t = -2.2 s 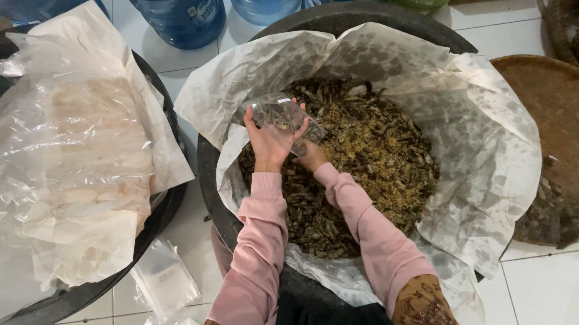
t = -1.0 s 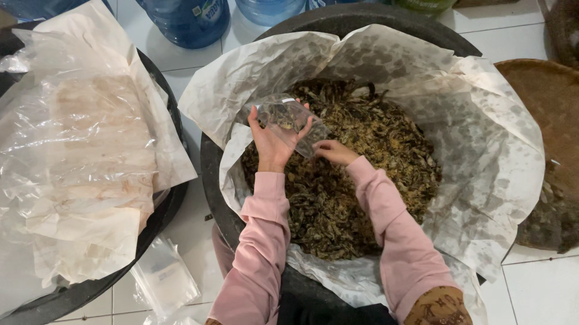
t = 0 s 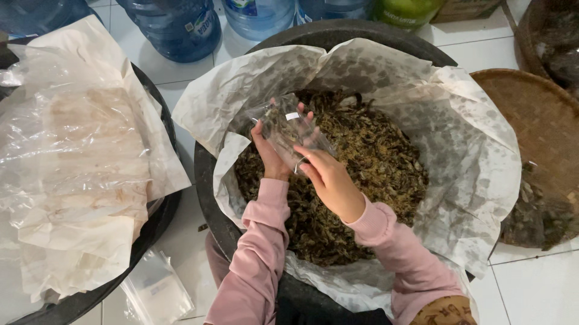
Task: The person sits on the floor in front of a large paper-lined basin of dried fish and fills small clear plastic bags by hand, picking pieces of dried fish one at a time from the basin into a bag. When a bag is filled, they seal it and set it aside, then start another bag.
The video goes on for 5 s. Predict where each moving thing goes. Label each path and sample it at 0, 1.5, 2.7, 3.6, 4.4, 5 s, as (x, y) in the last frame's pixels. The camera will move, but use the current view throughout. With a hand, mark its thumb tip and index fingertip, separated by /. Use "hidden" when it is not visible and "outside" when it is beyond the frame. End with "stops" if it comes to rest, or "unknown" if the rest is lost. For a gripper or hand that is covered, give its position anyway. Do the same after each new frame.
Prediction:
small clear plastic bag with white label: (291, 133) (262, 127) (266, 128) (270, 123) (279, 125) (269, 125)
piece of dried fish: hidden (310, 129) (310, 115) (289, 127) hidden hidden
left hand: (259, 120)/(276, 98) (230, 122)/(266, 104) (232, 118)/(270, 103) (238, 117)/(258, 99) (251, 116)/(269, 99) (232, 121)/(264, 100)
right hand: (302, 167)/(296, 147) (322, 129)/(318, 125) (310, 117)/(316, 113) (305, 144)/(300, 134) (303, 141)/(297, 118) (369, 139)/(352, 130)

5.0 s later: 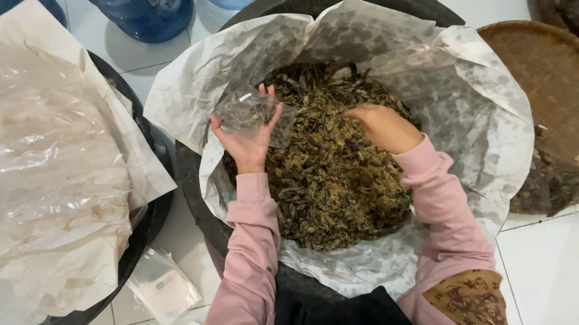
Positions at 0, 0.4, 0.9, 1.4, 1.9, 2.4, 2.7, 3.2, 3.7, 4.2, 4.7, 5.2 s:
small clear plastic bag with white label: (253, 116) (252, 115) (250, 114) (261, 114) (293, 122) (306, 121) (303, 124) (327, 132) (319, 136) (314, 125) (306, 128) (314, 130)
piece of dried fish: hidden hidden hidden (356, 145) (296, 140) hidden hidden hidden hidden hidden hidden hidden
left hand: (210, 115)/(245, 87) (209, 115)/(243, 86) (209, 116)/(243, 87) (218, 114)/(251, 87) (251, 113)/(277, 84) (273, 118)/(305, 92) (268, 119)/(298, 94) (298, 125)/(336, 109) (289, 121)/(320, 107) (282, 110)/(317, 98) (274, 113)/(311, 99) (284, 113)/(320, 101)
right hand: (366, 122)/(347, 113) (325, 150)/(309, 146) (341, 156)/(337, 152) (347, 158)/(345, 141) (305, 159)/(304, 142) (302, 153)/(308, 141) (308, 164)/(294, 142) (327, 165)/(316, 145) (384, 166)/(371, 167) (373, 157)/(369, 145) (359, 160)/(360, 150) (348, 152)/(346, 147)

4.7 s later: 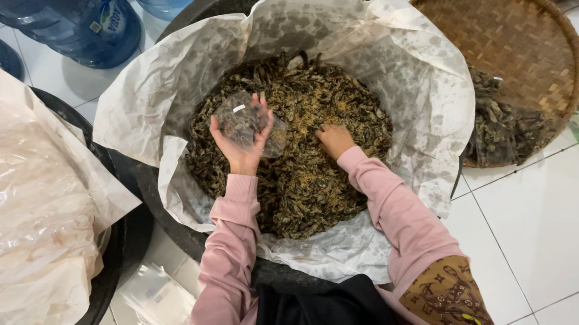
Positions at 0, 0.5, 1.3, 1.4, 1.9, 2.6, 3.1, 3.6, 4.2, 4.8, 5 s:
small clear plastic bag with white label: (248, 124) (255, 124) (253, 124) (259, 123) (274, 123) (259, 121) (254, 119) (253, 120) (251, 121) (254, 125) (260, 125)
piece of dried fish: hidden hidden hidden hidden hidden hidden hidden (325, 117) (269, 139) (261, 137) hidden
left hand: (212, 116)/(247, 95) (221, 114)/(255, 95) (221, 117)/(253, 98) (232, 117)/(260, 99) (246, 110)/(275, 100) (226, 111)/(259, 99) (218, 113)/(248, 99) (214, 114)/(245, 97) (217, 118)/(239, 93) (221, 117)/(246, 90) (229, 116)/(249, 91)
right hand: (321, 145)/(319, 135) (308, 138)/(306, 134) (295, 148)/(287, 142) (294, 142)/(289, 134) (299, 129)/(295, 120) (317, 166)/(318, 160) (315, 146)/(317, 142) (333, 104)/(326, 108) (282, 157)/(281, 145) (281, 159)/(279, 153) (288, 155)/(281, 147)

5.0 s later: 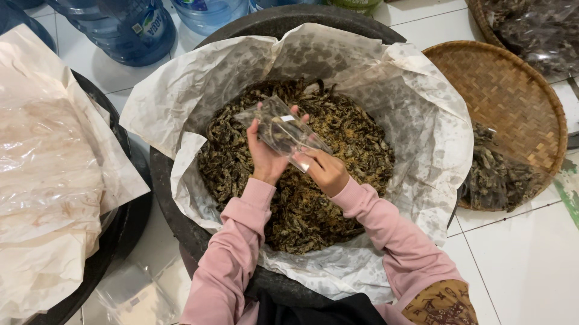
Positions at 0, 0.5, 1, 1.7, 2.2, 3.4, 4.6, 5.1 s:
small clear plastic bag with white label: (282, 131) (280, 131) (282, 130) (267, 128) (268, 129) (266, 129) (272, 127) (277, 122)
piece of dried fish: hidden hidden hidden hidden hidden hidden (294, 148) (300, 136)
left hand: (255, 118)/(276, 101) (257, 122)/(268, 99) (267, 128)/(288, 102) (235, 119)/(266, 102) (236, 120)/(265, 105) (236, 119)/(265, 106) (244, 119)/(260, 110) (265, 120)/(271, 113)
right hand: (303, 163)/(299, 153) (295, 159)/(290, 142) (292, 164)/(293, 133) (331, 154)/(326, 151) (313, 219)/(309, 215) (320, 189)/(320, 189) (304, 156)/(308, 150) (312, 143)/(316, 136)

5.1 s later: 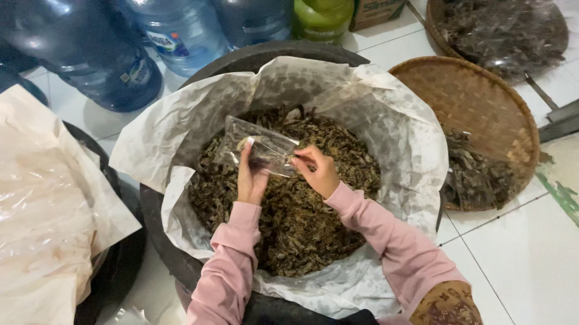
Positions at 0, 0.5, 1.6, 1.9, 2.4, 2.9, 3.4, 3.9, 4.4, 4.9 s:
small clear plastic bag with white label: (260, 146) (259, 142) (271, 152) (262, 149) (256, 150) (258, 151) (258, 151) (267, 152) (272, 151) (270, 148)
piece of dried fish: hidden hidden hidden hidden hidden hidden (317, 165) (292, 146) (285, 152) hidden
left hand: (248, 146)/(254, 139) (258, 148)/(259, 140) (264, 151)/(267, 146) (252, 148)/(256, 143) (243, 147)/(248, 142) (245, 149)/(250, 144) (245, 149)/(252, 145) (257, 150)/(263, 146) (271, 151)/(278, 145) (268, 149)/(276, 145)
right hand: (294, 162)/(297, 155) (296, 160)/(294, 151) (286, 177)/(284, 169) (314, 143)/(309, 141) (334, 172)/(330, 168) (319, 189)/(324, 180) (317, 171)/(314, 162) (303, 156)/(298, 147) (304, 156)/(293, 147) (305, 153)/(299, 141)

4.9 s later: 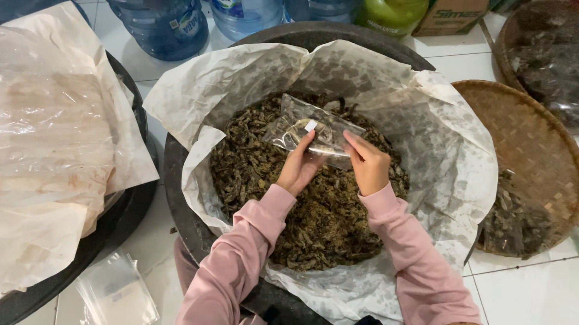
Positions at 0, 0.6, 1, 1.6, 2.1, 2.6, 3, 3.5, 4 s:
small clear plastic bag with white label: (312, 132) (317, 134) (316, 133) (321, 137) (311, 131) (287, 121) (291, 124) (282, 123) (285, 118)
piece of dried fish: hidden hidden hidden hidden hidden hidden hidden (327, 162) (362, 129)
left hand: (309, 133)/(318, 130) (317, 138)/(326, 136) (322, 139)/(329, 138) (319, 139)/(326, 138) (298, 127)/(306, 127) (268, 119)/(278, 115) (276, 121)/(287, 118) (269, 120)/(278, 116) (273, 120)/(283, 115)
right hand: (349, 146)/(348, 131) (351, 151)/(344, 132) (356, 157)/(339, 126) (351, 150)/(348, 136) (349, 147)/(345, 137) (311, 180)/(312, 174) (315, 180)/(313, 175) (333, 163)/(333, 157) (362, 133)/(367, 129)

